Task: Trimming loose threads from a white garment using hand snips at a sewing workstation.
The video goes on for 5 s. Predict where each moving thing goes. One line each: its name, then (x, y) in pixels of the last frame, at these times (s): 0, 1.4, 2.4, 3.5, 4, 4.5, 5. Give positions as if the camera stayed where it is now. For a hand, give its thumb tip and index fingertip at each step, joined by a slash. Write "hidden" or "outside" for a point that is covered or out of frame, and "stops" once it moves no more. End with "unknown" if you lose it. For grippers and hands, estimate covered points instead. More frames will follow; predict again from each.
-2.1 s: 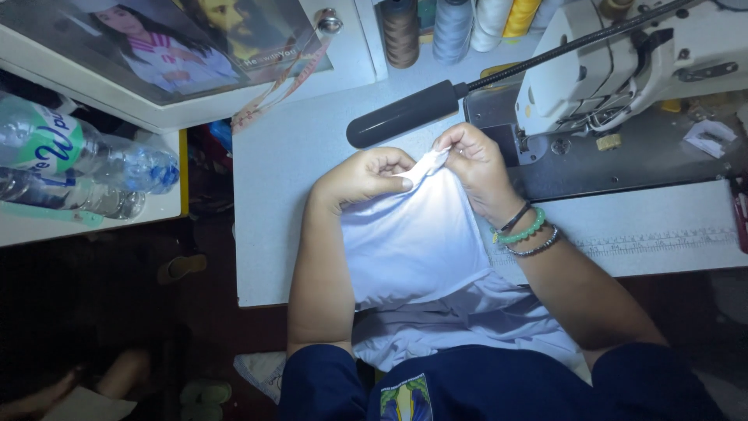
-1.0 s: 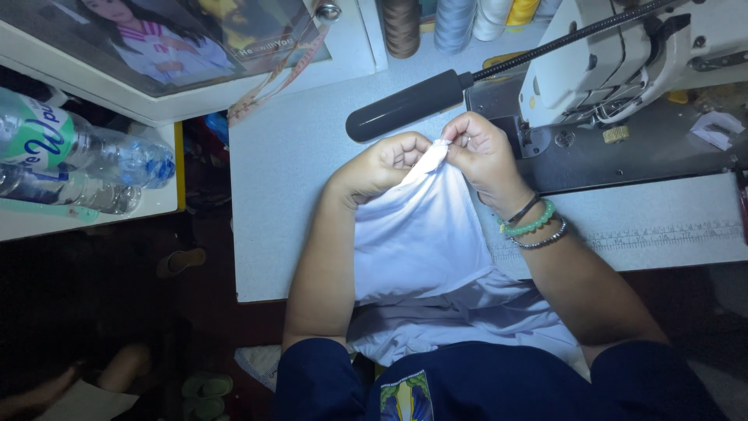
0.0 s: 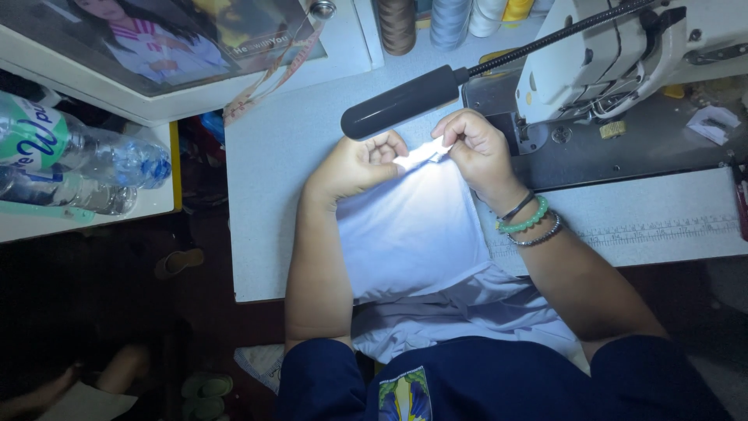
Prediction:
left hand: (403, 173)/(405, 159) (407, 130)/(415, 128) (410, 152)/(410, 137) (414, 145)/(409, 134) (430, 159)/(431, 157) (404, 133)/(403, 125) (404, 142)/(410, 115)
right hand: (446, 136)/(446, 147) (428, 140)/(430, 132) (431, 134)/(422, 137) (427, 133)/(422, 126) (434, 122)/(430, 126) (442, 122)/(434, 128) (426, 140)/(423, 124)

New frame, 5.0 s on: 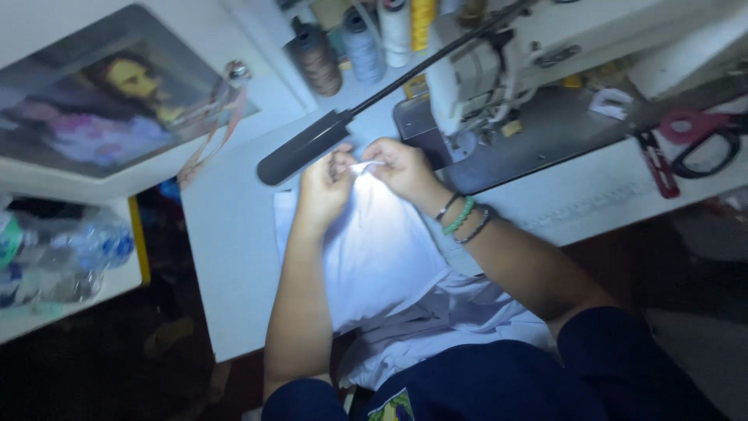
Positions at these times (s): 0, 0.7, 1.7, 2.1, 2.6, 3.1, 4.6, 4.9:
double-edge razor blade: (611, 105) (611, 105) (619, 102) (626, 93) (631, 109) (455, 189) (372, 185) (371, 184)
left hand: (350, 172)/(349, 147) (359, 187)/(349, 167) (341, 190)/(349, 162) (341, 182)/(351, 168) (365, 180)/(363, 180) (363, 176)/(363, 180) (355, 176)/(352, 165) (356, 175)/(352, 164)
right hand: (369, 167)/(362, 153) (523, 148)/(523, 133) (621, 106)/(626, 101) (634, 96)/(641, 97) (621, 112)/(634, 109) (452, 199)/(447, 192) (382, 191)/(394, 201) (381, 191)/(394, 201)

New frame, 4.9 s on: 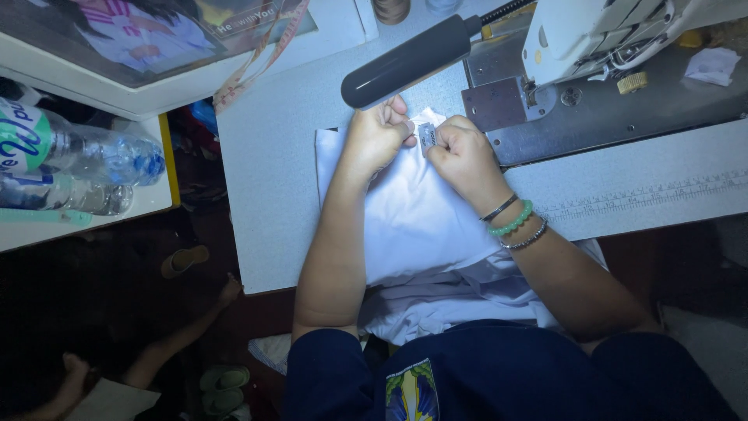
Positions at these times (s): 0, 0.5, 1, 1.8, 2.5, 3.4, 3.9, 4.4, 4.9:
left hand: (409, 124)/(406, 110) (408, 124)/(406, 110) (407, 129)/(406, 116) (397, 125)/(405, 119) (404, 135)/(412, 120) stops

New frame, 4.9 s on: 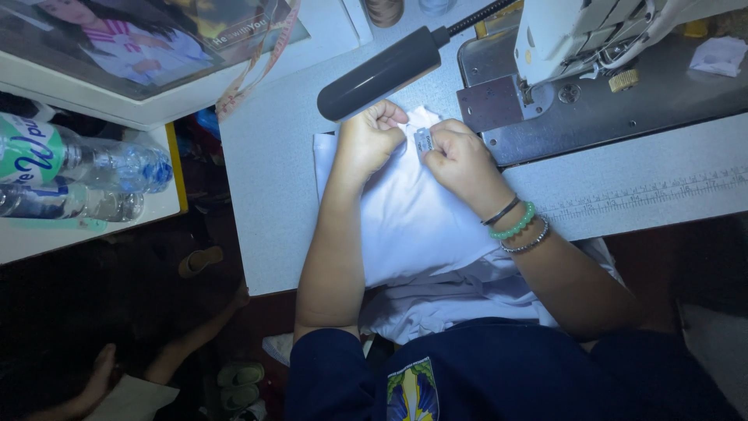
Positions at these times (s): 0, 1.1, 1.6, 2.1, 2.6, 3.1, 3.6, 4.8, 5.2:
double-edge razor blade: (423, 141) (440, 120) (431, 126) (436, 120) (430, 130) (420, 142) (417, 143) stops
left hand: (396, 139)/(407, 124) (387, 140)/(388, 129) (362, 136)/(366, 122) (409, 129)/(403, 123) (405, 126)/(405, 133) (396, 125)/(397, 132) (388, 132)/(391, 120) (389, 138)/(394, 123) (387, 138)/(396, 125)
right hand: (429, 153)/(443, 165) (432, 128)/(452, 148) (433, 133)/(445, 151) (434, 130)/(445, 148) (429, 140)/(442, 156) (423, 150)/(440, 163) (422, 150)/(438, 164) stops

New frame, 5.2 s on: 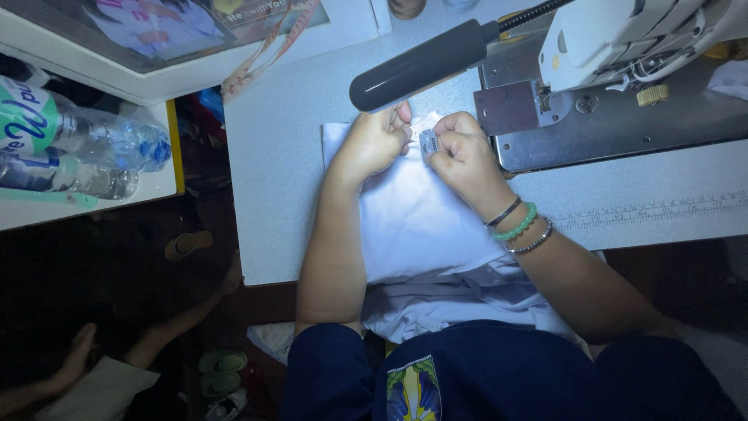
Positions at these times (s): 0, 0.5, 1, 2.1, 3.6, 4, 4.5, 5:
double-edge razor blade: (428, 143) (426, 142) (440, 135) (423, 143) (464, 103) (442, 129) (432, 137) (429, 139)
left hand: (402, 134)/(412, 121) (406, 134)/(416, 125) (404, 133)/(415, 124) (406, 130)/(415, 122) (403, 122)/(414, 110) (407, 122)/(418, 114) (409, 125)/(413, 112) (407, 124)/(405, 87)
right hand: (434, 154)/(449, 167) (431, 152)/(447, 166) (439, 145)/(452, 162) (428, 151)/(446, 166) (465, 118)/(476, 133) (443, 140)/(451, 153) (433, 146)/(438, 164) (432, 146)/(449, 163)

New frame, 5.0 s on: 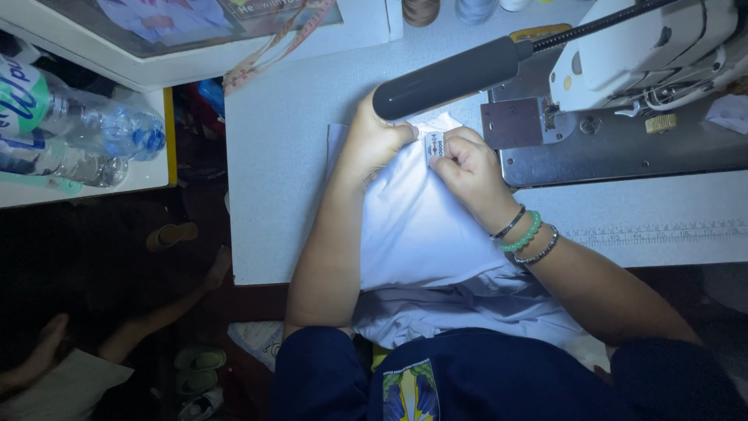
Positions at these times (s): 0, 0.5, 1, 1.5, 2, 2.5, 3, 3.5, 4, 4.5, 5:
white garment: (425, 240) (424, 240) (423, 240) (424, 240) (417, 252) (415, 252) (422, 246) stops
double-edge razor blade: (435, 146) (431, 148) (424, 155) (430, 152) (399, 206) (410, 213) (455, 141) (453, 144) (449, 152) (456, 143) (461, 132)
left hand: (413, 130)/(414, 93) (413, 131)/(411, 94) (410, 132)/(408, 94) (404, 128)/(405, 93) (402, 145)/(419, 122) (415, 147)/(437, 130) (424, 166)/(444, 143) (407, 150)/(431, 129) (416, 151)/(433, 147) (414, 174)/(453, 121) (398, 160)/(435, 119)
right hand: (437, 154)/(453, 171) (431, 156)/(445, 174) (426, 163)/(442, 178) (430, 160)/(444, 176) (414, 205)/(417, 212) (427, 212)/(427, 218) (455, 154)/(461, 170) (450, 156)/(455, 171) (449, 161)/(461, 175) (456, 157)/(452, 170) (460, 145)/(458, 159)

